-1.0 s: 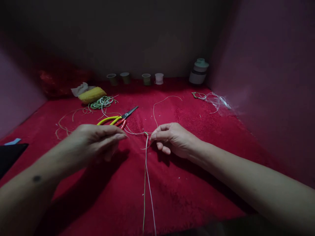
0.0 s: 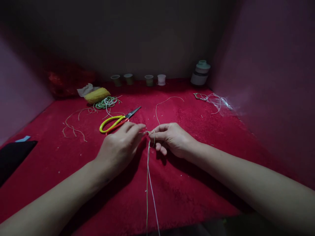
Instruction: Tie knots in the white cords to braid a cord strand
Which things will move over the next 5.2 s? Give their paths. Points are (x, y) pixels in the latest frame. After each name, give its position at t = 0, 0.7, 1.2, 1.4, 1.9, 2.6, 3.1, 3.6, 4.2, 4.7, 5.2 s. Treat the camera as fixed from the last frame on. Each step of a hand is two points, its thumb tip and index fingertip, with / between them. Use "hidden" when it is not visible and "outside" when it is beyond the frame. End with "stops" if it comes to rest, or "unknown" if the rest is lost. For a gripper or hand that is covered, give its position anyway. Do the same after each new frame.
left hand: (142, 137)/(145, 131) (150, 151)/(152, 160) (150, 146)/(149, 155) (145, 137)/(145, 144) (153, 141)/(151, 151) (154, 142)/(150, 151) (154, 142)/(149, 151) (154, 142)/(151, 153) (152, 142)/(147, 151) (151, 146)/(155, 141) (140, 151)/(132, 164)
right hand: (150, 136)/(152, 137) (179, 111)/(180, 114) (186, 102)/(187, 103) (171, 117)/(168, 116) (155, 137)/(152, 140) (153, 135)/(154, 139) (154, 134)/(152, 138) (154, 135)/(153, 140) (156, 140)/(159, 146) (156, 134)/(157, 137) (157, 138)/(158, 138)

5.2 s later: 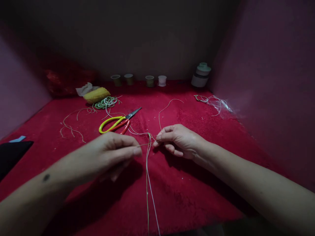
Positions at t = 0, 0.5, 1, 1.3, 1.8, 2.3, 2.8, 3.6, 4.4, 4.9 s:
left hand: (143, 153)/(133, 167) (136, 136)/(133, 141) (142, 145)/(145, 146) (144, 143)/(140, 146) (141, 139)/(144, 131) (155, 148)/(152, 157) (152, 151)/(154, 151) (151, 142)/(149, 151) (152, 143)/(150, 150) (153, 142)/(153, 146)
right hand: (158, 140)/(160, 140) (162, 142)/(154, 143) (155, 142)/(146, 143) (150, 143)/(144, 143) (155, 140)/(153, 141) (169, 118)/(165, 121) (187, 108)/(185, 108) (157, 143)/(155, 146) (153, 137)/(155, 142) (160, 134)/(158, 140)

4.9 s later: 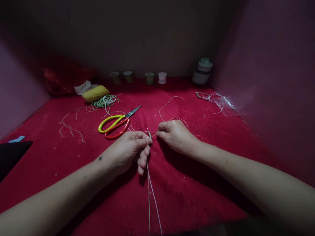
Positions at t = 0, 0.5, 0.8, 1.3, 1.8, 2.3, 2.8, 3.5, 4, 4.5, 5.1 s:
left hand: (154, 141)/(153, 145) (155, 142)/(154, 146) (151, 147)/(155, 142) (161, 154)/(161, 165) (128, 136)/(128, 137) (136, 136)/(139, 139) (139, 134)/(144, 136) (147, 137)/(146, 137) (158, 149)/(155, 162) (155, 151)/(151, 159) (151, 139)/(154, 141)
right hand: (161, 133)/(158, 139) (160, 132)/(160, 138) (159, 135)/(160, 141) (155, 138)/(153, 139) (159, 134)/(159, 137) (161, 134)/(154, 135) (159, 135)/(151, 133) (150, 136)/(150, 139) (158, 134)/(156, 138) (188, 116)/(186, 119) (171, 125)/(166, 122)

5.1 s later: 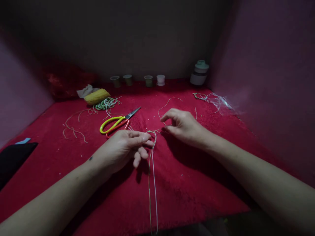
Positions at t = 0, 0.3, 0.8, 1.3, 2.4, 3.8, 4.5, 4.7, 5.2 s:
left hand: (149, 138)/(153, 140) (153, 140)/(157, 140) (157, 138)/(155, 150) (153, 140)/(154, 143) (154, 138)/(155, 143) (154, 143)/(150, 151) (153, 145)/(150, 154) stops
right hand: (169, 124)/(164, 122) (157, 132)/(159, 136) (159, 138)/(157, 139) (159, 139)/(158, 140) (160, 139)/(157, 140) (158, 139)/(155, 141) (153, 138)/(152, 140) (154, 138)/(152, 139) (155, 137)/(153, 139)

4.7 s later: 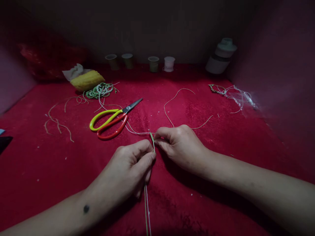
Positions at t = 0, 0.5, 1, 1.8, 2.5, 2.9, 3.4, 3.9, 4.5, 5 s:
left hand: (157, 154)/(150, 167) (157, 152)/(150, 167) (156, 152)/(148, 167) (154, 156)/(149, 170) stops
right hand: (158, 141)/(155, 142) (159, 140)/(156, 142) (160, 140)/(158, 142) (164, 150)/(155, 146) stops

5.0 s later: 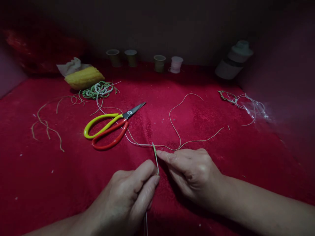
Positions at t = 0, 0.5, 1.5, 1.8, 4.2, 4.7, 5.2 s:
white and green knotted cord strand: (156, 153) (155, 153) (155, 153) (155, 153) (153, 167) (155, 170) (149, 191)
left hand: (157, 179)/(153, 192) (157, 179)/(151, 194) (157, 179)/(151, 194) (156, 180)/(150, 195) (162, 184)/(158, 192) (162, 186)/(160, 191) (157, 229)/(151, 235)

